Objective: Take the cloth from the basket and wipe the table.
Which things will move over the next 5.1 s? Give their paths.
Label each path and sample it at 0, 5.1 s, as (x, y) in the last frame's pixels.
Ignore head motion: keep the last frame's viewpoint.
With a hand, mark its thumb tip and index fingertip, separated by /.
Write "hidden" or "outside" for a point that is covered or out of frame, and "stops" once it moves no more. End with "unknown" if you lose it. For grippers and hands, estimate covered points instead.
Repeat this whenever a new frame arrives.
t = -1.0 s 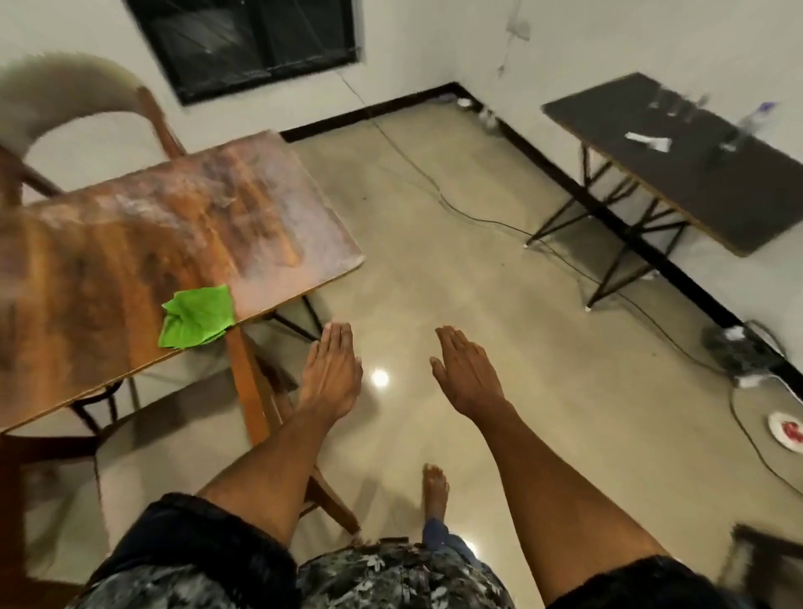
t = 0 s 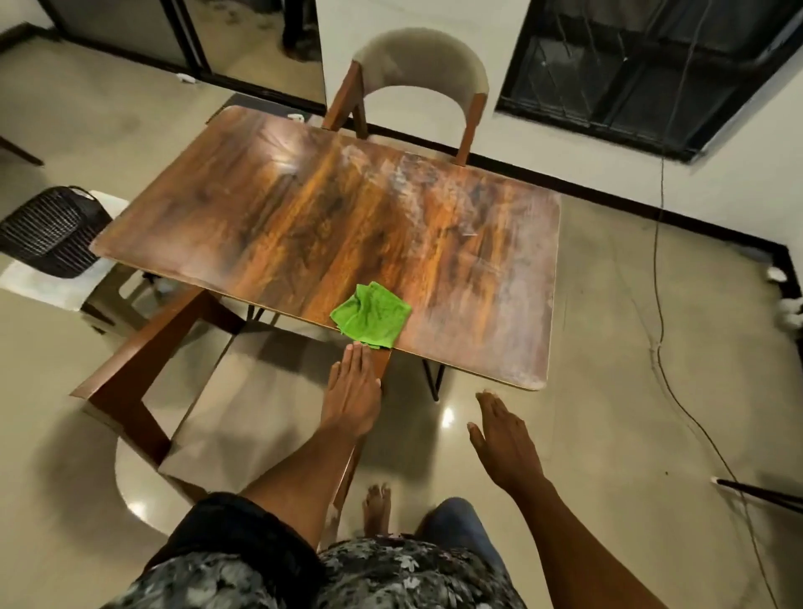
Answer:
green cloth: (371, 315) (511, 346)
left hand: (374, 375)/(361, 343) (462, 290)/(451, 269)
right hand: (473, 421)/(483, 392) (497, 332)/(510, 315)

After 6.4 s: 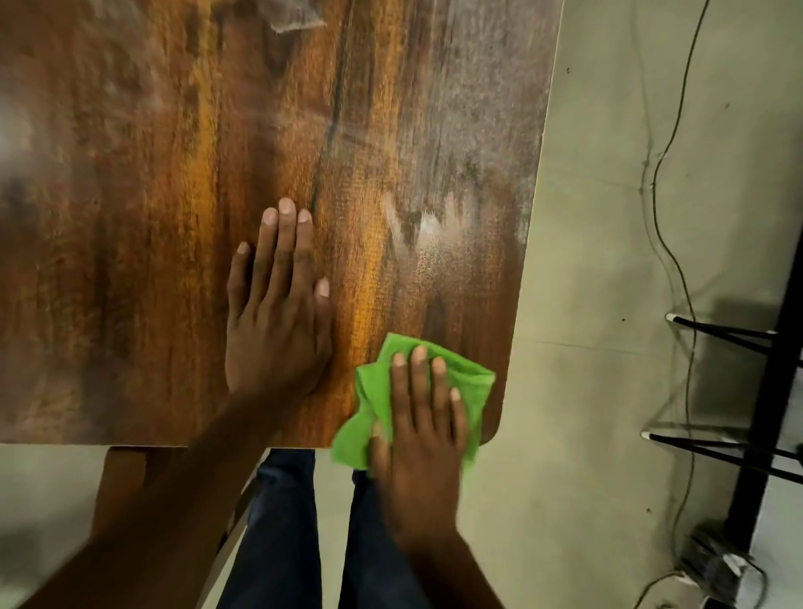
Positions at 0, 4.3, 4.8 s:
green cloth: (412, 404) (478, 138) (393, 62)
left hand: (313, 276)/(292, 212) (317, 167)/(234, 200) (321, 142)/(254, 143)
right hand: (379, 423)/(404, 359) (479, 173)/(416, 129) (410, 92)/(347, 42)

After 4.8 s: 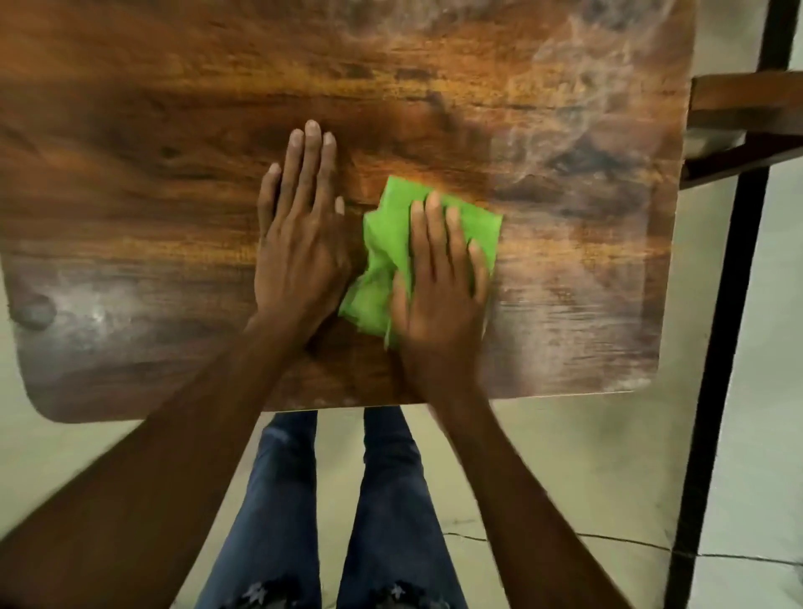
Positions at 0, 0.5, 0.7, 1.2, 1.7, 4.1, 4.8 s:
green cloth: (422, 257) (483, 229) (482, 181) (361, 363) (463, 151) (598, 239) (590, 208)
left hand: (331, 194)/(317, 130) (336, 190)/(323, 124) (336, 191)/(324, 126) (325, 194)/(307, 137) (353, 202)/(315, 133) (317, 200)/(314, 136) (347, 199)/(329, 128)
right hand: (402, 276)/(428, 214) (469, 232)/(493, 164) (470, 197)/(500, 128) (343, 392)/(355, 322) (442, 135)/(476, 75) (580, 252)/(603, 191) (576, 215)/(599, 152)

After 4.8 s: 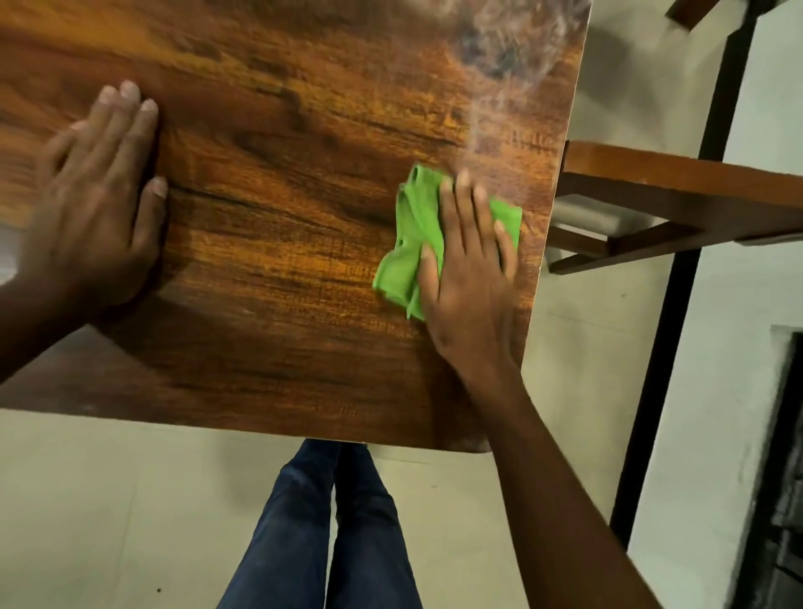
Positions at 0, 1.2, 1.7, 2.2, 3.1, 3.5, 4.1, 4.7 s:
green cloth: (447, 245) (522, 335) (500, 287) (415, 261) (463, 386) (405, 372) (472, 209) (411, 26)
left hand: (159, 177)/(142, 95) (374, 322)/(324, 284) (372, 321)/(320, 284) (363, 322)/(310, 290) (270, 457)/(205, 468) (356, 423)/(296, 443) (410, 271)/(339, 282) (377, 163)/(305, 161)
right hand: (431, 249)/(458, 188) (529, 360)/(500, 306) (484, 310)/(454, 260) (393, 294)/(351, 249) (463, 418)/(408, 403) (413, 421)/(352, 404) (464, 240)/(412, 206) (400, 57)/outside

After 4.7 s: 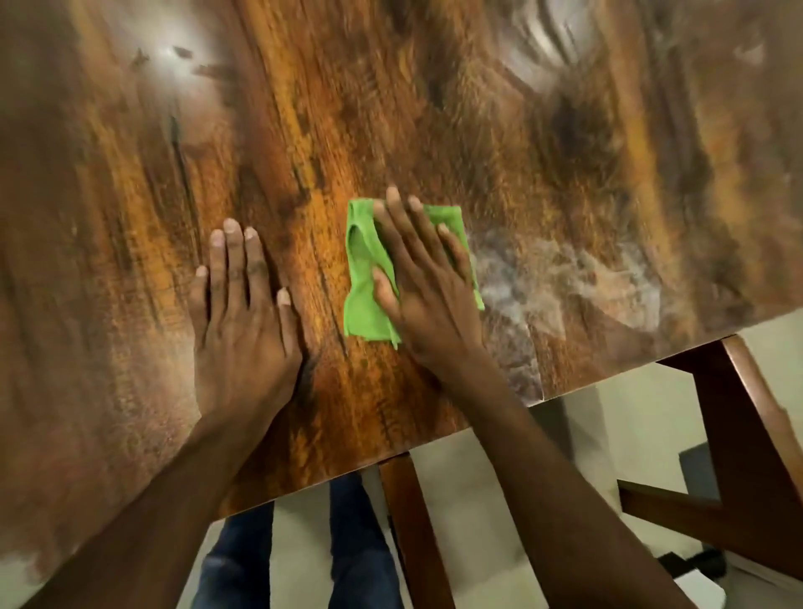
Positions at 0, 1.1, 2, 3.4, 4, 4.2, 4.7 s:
green cloth: (409, 269) (492, 362) (498, 269) (572, 253) (615, 273) (623, 279) (620, 293)
left hand: (276, 289)/(237, 227) (281, 289)/(244, 228) (281, 291)/(246, 232) (496, 284)/(490, 228) stops
right hand: (382, 270)/(392, 208) (467, 365)/(477, 306) (478, 264)/(487, 211) (561, 251)/(571, 200) (607, 270)/(616, 223) (616, 277)/(628, 231) (615, 283)/(652, 250)

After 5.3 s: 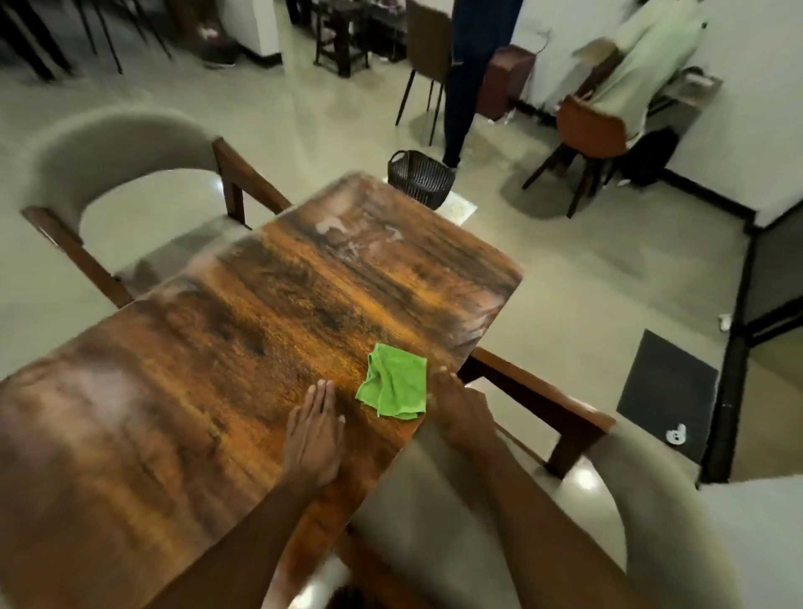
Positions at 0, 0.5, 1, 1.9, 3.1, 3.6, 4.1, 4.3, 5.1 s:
left hand: (335, 407)/(322, 378) (512, 440)/(519, 377) (741, 529)/(801, 463) outside/(747, 551) outside (779, 382)/(760, 345) (722, 322)/(703, 292) (699, 288)/(680, 260) (621, 282)/(598, 259)
right hand: (432, 389)/(439, 371) (666, 502)/(662, 497) outside outside outside outside (771, 320)/(760, 299) (733, 282)/(718, 263) (639, 258)/(616, 241)

